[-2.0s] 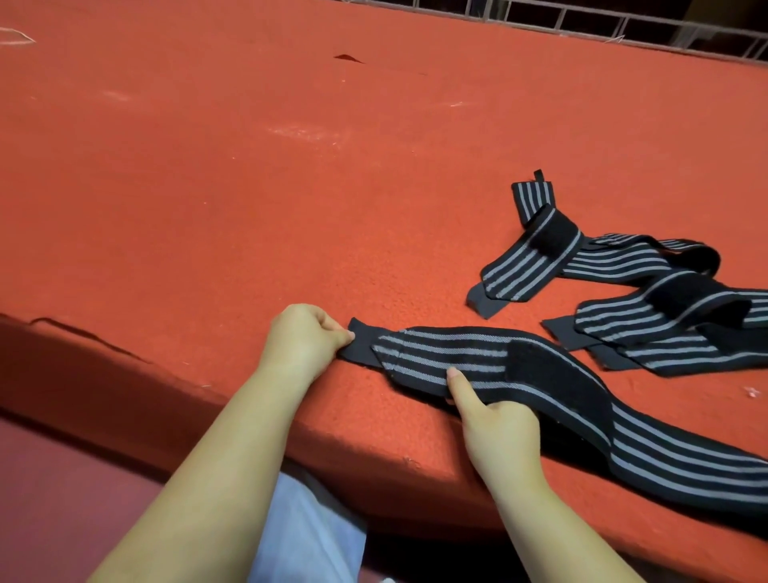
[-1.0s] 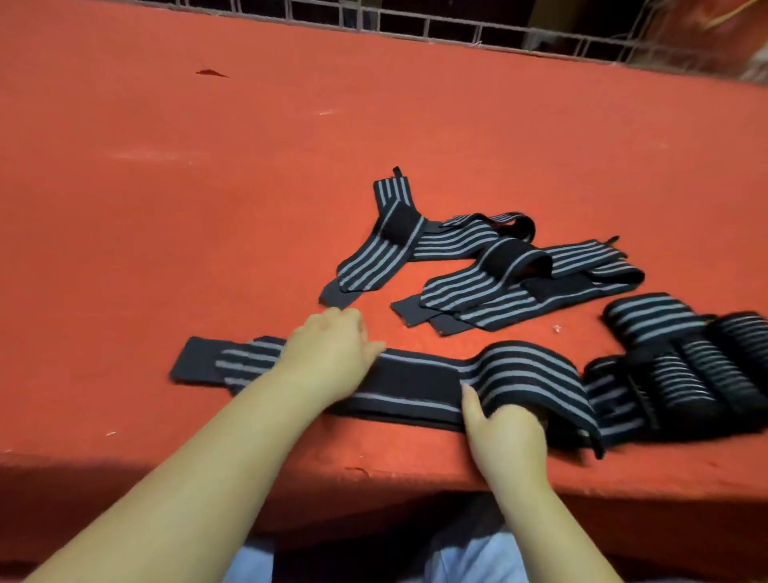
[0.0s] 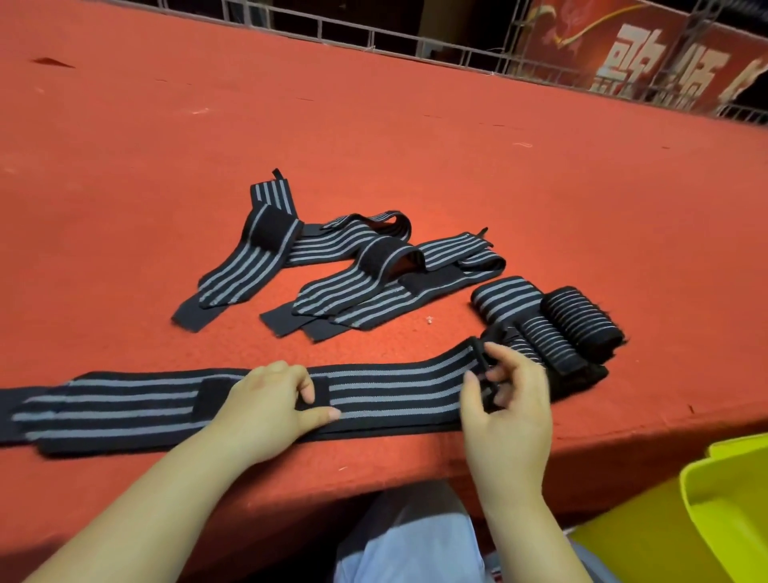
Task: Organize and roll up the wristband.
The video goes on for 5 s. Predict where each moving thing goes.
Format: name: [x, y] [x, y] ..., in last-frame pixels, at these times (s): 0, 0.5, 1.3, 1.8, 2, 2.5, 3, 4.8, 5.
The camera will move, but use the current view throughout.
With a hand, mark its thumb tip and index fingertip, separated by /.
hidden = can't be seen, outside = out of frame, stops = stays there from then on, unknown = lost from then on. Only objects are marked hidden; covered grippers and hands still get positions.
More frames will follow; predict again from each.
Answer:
black wrist wrap with grey stripes: [264, 399] [290, 397] [131, 347] [345, 175] [363, 199] [361, 250] stops
black wrist wrap with grey stripes: [264, 237] [264, 237] [264, 237] [264, 237] [264, 237] [268, 243] [258, 233] [234, 367] [242, 364]
left hand: [344, 407]/[313, 396] [150, 445]/[150, 361] outside [220, 240]/[204, 200] [303, 262]/[285, 228] [214, 292]/[186, 296] [211, 273]/[204, 274] outside outside
right hand: [469, 373]/[484, 346] [227, 445]/[253, 383] [96, 354]/[95, 366] [378, 131]/[363, 105] [402, 175]/[396, 155] [255, 281]/[261, 267] [233, 260]/[233, 272] [29, 429]/[185, 415] [101, 396]/[175, 354]

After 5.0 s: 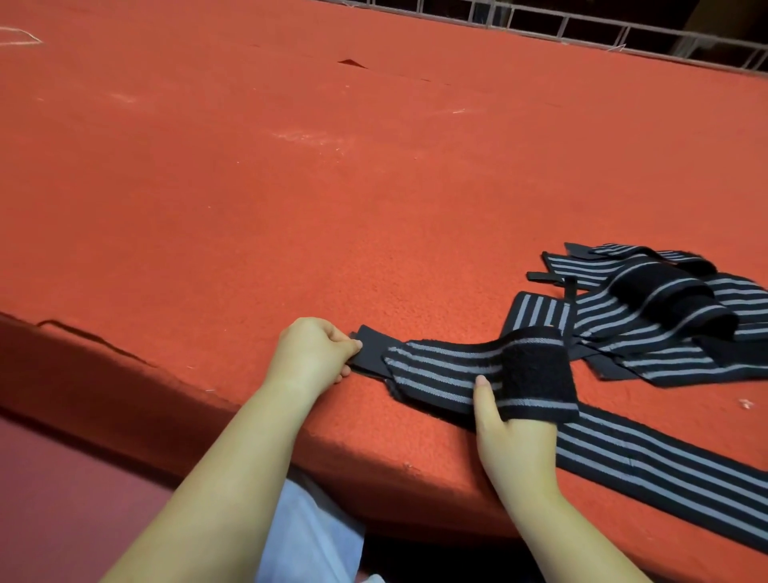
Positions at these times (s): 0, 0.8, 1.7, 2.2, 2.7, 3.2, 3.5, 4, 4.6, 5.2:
black wrist wrap with grey stripes: [606, 448] [606, 448] [606, 448] [606, 448] [606, 448] [642, 486] [647, 451] outside hidden hidden
black wrist wrap with grey stripes: [530, 375] [519, 370] [603, 427] [585, 426] [568, 424] [594, 438] [580, 383] [703, 305] outside outside
left hand: [355, 340]/[355, 352] [420, 349]/[392, 353] [633, 427]/[593, 417] [627, 438]/[586, 424] [614, 423]/[589, 408] [498, 366]/[446, 359] [458, 273]/[405, 266] [736, 14]/outside unknown
right hand: [460, 370]/[497, 350] [466, 373]/[485, 347] [658, 437]/[656, 487] outside [759, 485]/[746, 457] [492, 387]/[490, 356] [521, 311]/[519, 309] outside unknown

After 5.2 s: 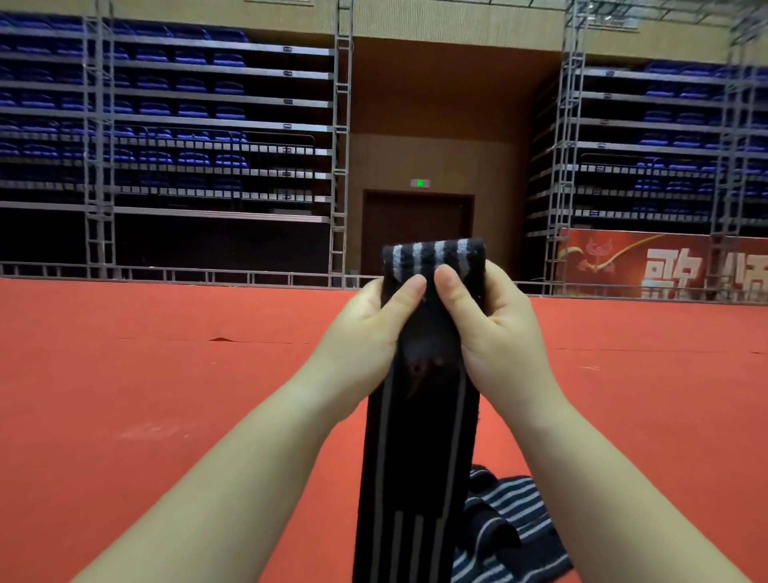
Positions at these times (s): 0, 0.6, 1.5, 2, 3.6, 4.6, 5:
black wrist wrap with grey stripes: [420, 445] [397, 443] [415, 418] [415, 398] [389, 392] [383, 440] [383, 573]
black wrist wrap with grey stripes: [420, 433] [398, 430] [416, 406] [416, 385] [389, 385] [383, 436] [385, 567]
left hand: [422, 274]/[441, 281] [392, 326]/[395, 315] [405, 337]/[446, 346] [390, 337]/[402, 312] [377, 365]/[385, 343] [370, 447]/[372, 404] [375, 578]/[374, 554]
right hand: [439, 263]/[425, 268] [409, 340]/[395, 348] [447, 314]/[440, 308] [437, 338]/[409, 346] [448, 339]/[384, 368] [396, 469]/[393, 421] outside/[387, 541]

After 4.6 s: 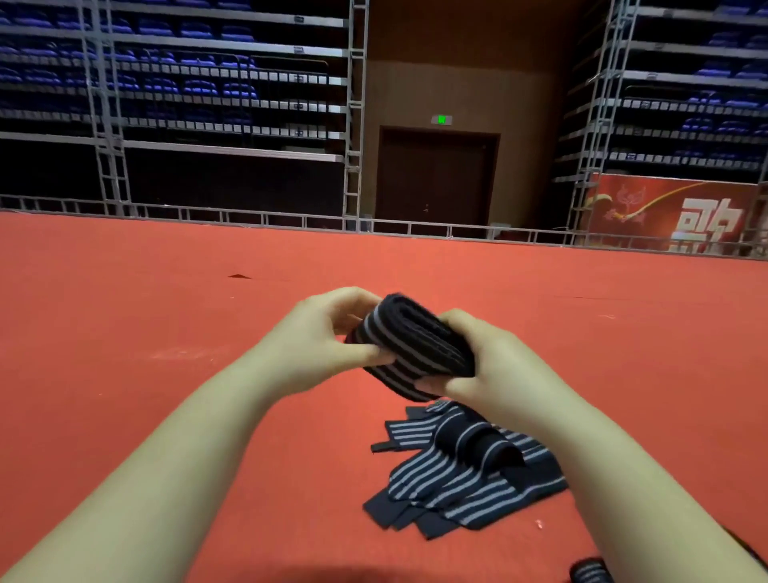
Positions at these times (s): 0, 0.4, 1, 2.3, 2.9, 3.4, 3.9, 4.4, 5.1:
black wrist wrap with grey stripes: [466, 439] [466, 439] [466, 439] [466, 439] [446, 417] [399, 417] [325, 561] outside outside
black wrist wrap with grey stripes: [410, 346] [402, 470] [419, 557] [566, 523] stops
black wrist wrap with grey stripes: [410, 343] [405, 466] [419, 552] [565, 520] stops
left hand: [393, 360]/[396, 319] [392, 478]/[391, 459] [416, 569]/[412, 529] [404, 470]/[383, 464] [399, 478]/[396, 483] [360, 392]/[362, 377] [240, 433]/[244, 432] [226, 561]/[169, 507] outside
right hand: [418, 382]/[416, 337] [403, 490]/[404, 450] [424, 576]/[422, 526] [476, 493]/[474, 468] [420, 494]/[426, 465] [404, 394]/[407, 411] [384, 542]/[412, 545] outside outside/[501, 561]

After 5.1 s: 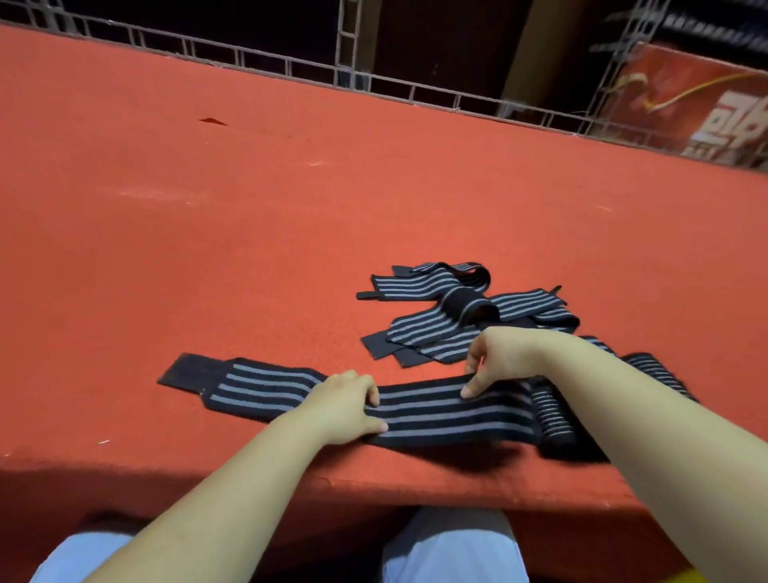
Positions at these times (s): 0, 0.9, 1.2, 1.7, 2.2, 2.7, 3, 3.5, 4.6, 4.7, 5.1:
black wrist wrap with grey stripes: [384, 411] [380, 428] stops
black wrist wrap with grey stripes: [468, 307] [468, 307] [467, 305] [434, 307] [402, 320] [364, 387] [318, 400] [312, 391] [317, 392] [346, 388] [362, 409]
left hand: [388, 423]/[375, 402] [394, 348]/[390, 325] [396, 338]/[393, 331] [392, 265]/[393, 274] [337, 279]/[351, 275] [242, 322]/[251, 360] [191, 354]/[154, 385] [179, 357]/[174, 371] [221, 356]/[200, 363] [224, 357]/[198, 365] [229, 360]/[192, 367]
right hand: [460, 398]/[469, 380] [428, 348]/[417, 324] [408, 339]/[403, 318] [420, 303]/[414, 307] [355, 311]/[356, 284] [281, 348]/[310, 354] [236, 366]/[251, 374] [232, 356]/[233, 365] [230, 375]/[249, 378] [261, 391]/[281, 384] [351, 403]/[388, 391]

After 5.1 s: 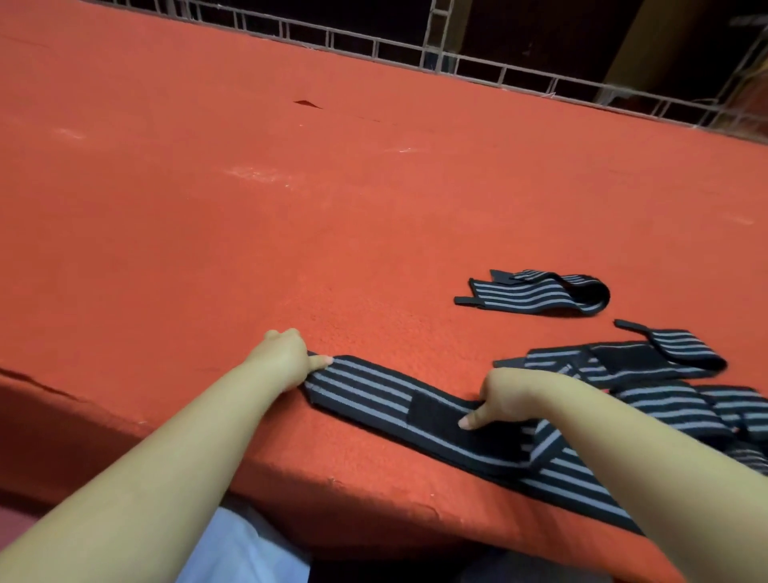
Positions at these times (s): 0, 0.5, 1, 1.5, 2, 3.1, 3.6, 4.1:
black wrist wrap with grey stripes: [570, 487] [570, 487] [570, 487] [426, 452] [426, 474] [544, 523] [472, 524] [495, 555]
black wrist wrap with grey stripes: [462, 430] [480, 433] [473, 434] [448, 426] [430, 436] [529, 467] [467, 491] [494, 535]
left hand: [331, 356]/[293, 357] [466, 414]/[430, 401] [465, 417]/[435, 408] [552, 425]/[519, 421] [485, 415]/[458, 416] [394, 332]/[383, 343] [443, 363]/[458, 379] [502, 362]/[509, 361]
right hand: [456, 424]/[492, 416] [499, 434]/[539, 412] [635, 464]/[652, 438] [552, 432]/[557, 425] [498, 423]/[498, 431] [480, 355]/[479, 386] [476, 418]/[473, 443] [527, 371]/[511, 368]

